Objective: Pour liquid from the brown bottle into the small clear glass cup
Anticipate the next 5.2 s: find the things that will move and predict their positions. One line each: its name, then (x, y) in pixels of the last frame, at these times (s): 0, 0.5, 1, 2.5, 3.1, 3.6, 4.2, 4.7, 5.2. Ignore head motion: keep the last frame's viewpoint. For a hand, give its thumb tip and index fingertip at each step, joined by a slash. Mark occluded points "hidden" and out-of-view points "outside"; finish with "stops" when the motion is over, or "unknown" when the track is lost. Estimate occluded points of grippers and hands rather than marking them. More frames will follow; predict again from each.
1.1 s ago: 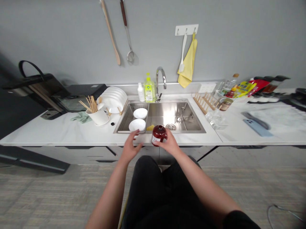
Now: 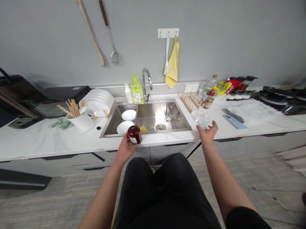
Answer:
small clear square glass container: (204, 122) (205, 119) (185, 148) (166, 167) (169, 167) (168, 169) (171, 170) (168, 166) (169, 166)
white pump top with tube: hidden hidden (183, 137) (162, 157) (164, 156) (163, 158) (165, 159) (159, 149) (160, 150)
left hand: (136, 145)/(130, 133) (125, 152)/(123, 145) (156, 153)/(154, 144) (167, 164)/(162, 141) (165, 159)/(162, 140) (168, 163)/(163, 141) (166, 163)/(163, 141) (162, 151)/(155, 136) (162, 151)/(156, 136)
right hand: (196, 126)/(211, 121) (197, 122)/(208, 120) (178, 151)/(181, 137) (159, 173)/(161, 151) (160, 172)/(162, 150) (160, 173)/(161, 150) (161, 174)/(162, 152) (160, 171)/(163, 152) (161, 171)/(163, 152)

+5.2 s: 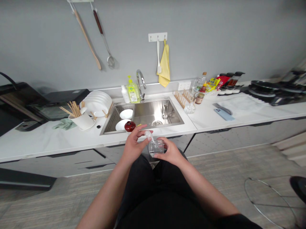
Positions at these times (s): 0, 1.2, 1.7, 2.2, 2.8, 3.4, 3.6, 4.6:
brown bottle with white label: (131, 128) (131, 128) (131, 128) (131, 128) (131, 128) (131, 129) (131, 129) (152, 106)
small clear square glass container: (156, 148) (155, 145) (156, 140) (152, 141) (131, 148) (109, 151) (106, 150) (141, 102)
white pump top with tube: (148, 135) (94, 140) (89, 134) (92, 135) stops
left hand: (152, 138)/(147, 126) (98, 139)/(93, 139) (93, 135)/(88, 135) (95, 135)/(89, 134) (135, 156)/(131, 144) (114, 155)/(107, 147) (111, 154)/(104, 146) (144, 106)/(140, 101)
right hand: (153, 156)/(156, 141) (152, 152)/(155, 139) (153, 147)/(157, 135) (149, 148)/(152, 136) (129, 160)/(129, 141) (128, 137)/(135, 120) (126, 136)/(131, 122) (150, 110)/(150, 103)

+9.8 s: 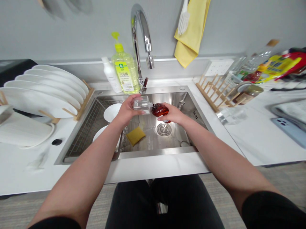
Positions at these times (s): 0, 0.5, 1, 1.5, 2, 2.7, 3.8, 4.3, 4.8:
left hand: (145, 114)/(140, 96) (145, 114)/(141, 95) (145, 114)/(141, 94) (145, 114)/(138, 95) (145, 113)/(134, 98) stops

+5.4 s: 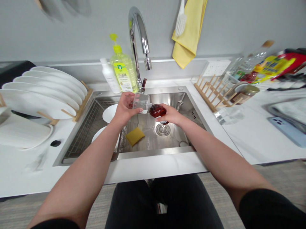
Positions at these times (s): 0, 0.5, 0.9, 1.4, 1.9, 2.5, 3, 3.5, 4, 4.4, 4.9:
small clear square glass container: (141, 103) (141, 103) (141, 102) (141, 102) (141, 102) (141, 102) (141, 102) (141, 101) (141, 99) (142, 97) (144, 94)
left hand: (144, 111)/(133, 96) (144, 111)/(133, 96) (143, 110)/(134, 94) (143, 110)/(135, 93) (144, 110)/(136, 92) (144, 109)/(136, 92) (144, 109)/(136, 91) (144, 108)/(137, 90) (144, 107)/(137, 88) (144, 105)/(138, 85) (146, 104)/(140, 83)

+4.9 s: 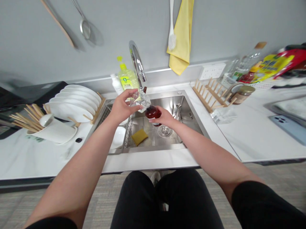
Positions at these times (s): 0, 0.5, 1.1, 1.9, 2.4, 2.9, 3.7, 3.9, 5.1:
brown bottle with white label: (153, 114) (154, 114) (155, 112) (156, 111) stops
small clear square glass container: (141, 101) (143, 98) (146, 94) (148, 92) (151, 89) (153, 87) stops
left hand: (143, 108)/(138, 92) (145, 105)/(140, 89) (148, 101)/(145, 84) (151, 98)/(149, 80) (153, 97)/(153, 79) (155, 96)/(155, 77) stops
right hand: (149, 122)/(150, 109) (149, 121)/(150, 107) (151, 119)/(152, 105) (151, 117)/(153, 105) stops

